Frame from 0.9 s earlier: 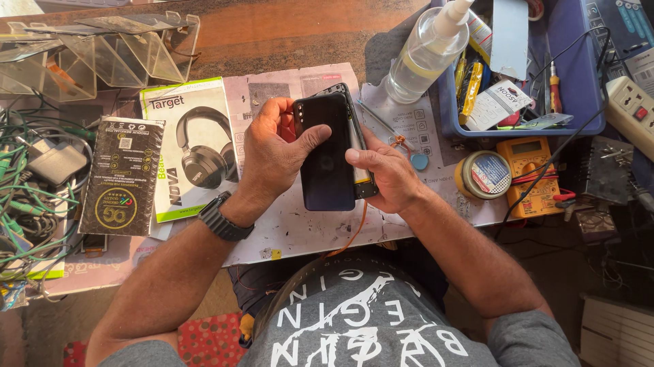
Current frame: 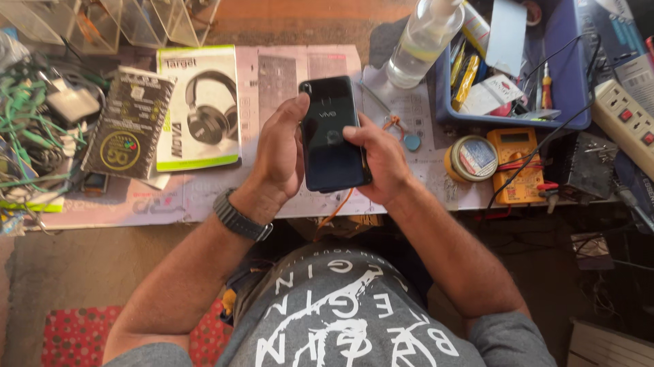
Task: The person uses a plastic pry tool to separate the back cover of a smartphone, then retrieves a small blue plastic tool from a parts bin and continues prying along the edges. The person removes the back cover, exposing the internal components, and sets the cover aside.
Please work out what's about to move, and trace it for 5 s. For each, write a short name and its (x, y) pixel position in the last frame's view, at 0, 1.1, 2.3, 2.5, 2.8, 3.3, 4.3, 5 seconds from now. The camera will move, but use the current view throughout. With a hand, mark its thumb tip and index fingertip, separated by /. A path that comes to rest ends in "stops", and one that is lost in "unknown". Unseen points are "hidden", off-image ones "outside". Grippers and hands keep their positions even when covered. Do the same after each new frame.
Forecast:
black smartphone body: (337, 134) (236, 158) (248, 158) (244, 151) (241, 168) (237, 169) (227, 171) (225, 168)
dark blue Vivo back cover: (331, 134) (236, 158) (248, 158) (244, 151) (241, 168) (237, 169) (227, 171) (225, 168)
small black SIM tray: hidden hidden hidden (266, 102) (281, 97) (278, 107) (289, 121) (265, 126)
left hand: (300, 100)/(319, 100) (191, 136)/(233, 116) (216, 126)/(262, 119) (209, 123)/(255, 110) (207, 141)/(256, 132) (201, 147)/(248, 133) (191, 146)/(235, 133) (190, 145)/(235, 131)
right hand: (348, 129)/(325, 108) (283, 122)/(296, 118) (330, 175)/(333, 164) (319, 165)/(325, 153) (295, 105)/(297, 89) (296, 113)/(293, 111) (304, 129)/(302, 120) (328, 123)/(311, 122)

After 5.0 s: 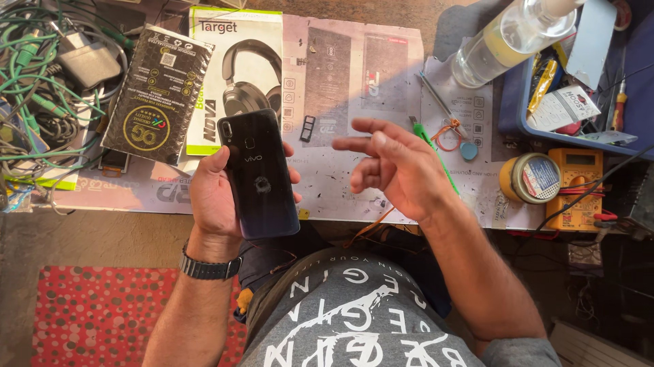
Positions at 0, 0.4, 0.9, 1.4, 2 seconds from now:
black smartphone body: (259, 174) (280, 171) (332, 138) (338, 144) (337, 143)
dark blue Vivo back cover: (259, 174) (280, 171) (334, 137) (359, 123) (375, 117)
left hand: (221, 147)/(271, 130) (241, 142)/(293, 129) (290, 115)/(338, 101) (278, 116)/(353, 107) (282, 119)/(345, 108)
right hand: (383, 135)/(357, 127) (322, 218)/(332, 167) (332, 211)/(365, 148) (378, 191)/(374, 143) (408, 186)/(383, 145)

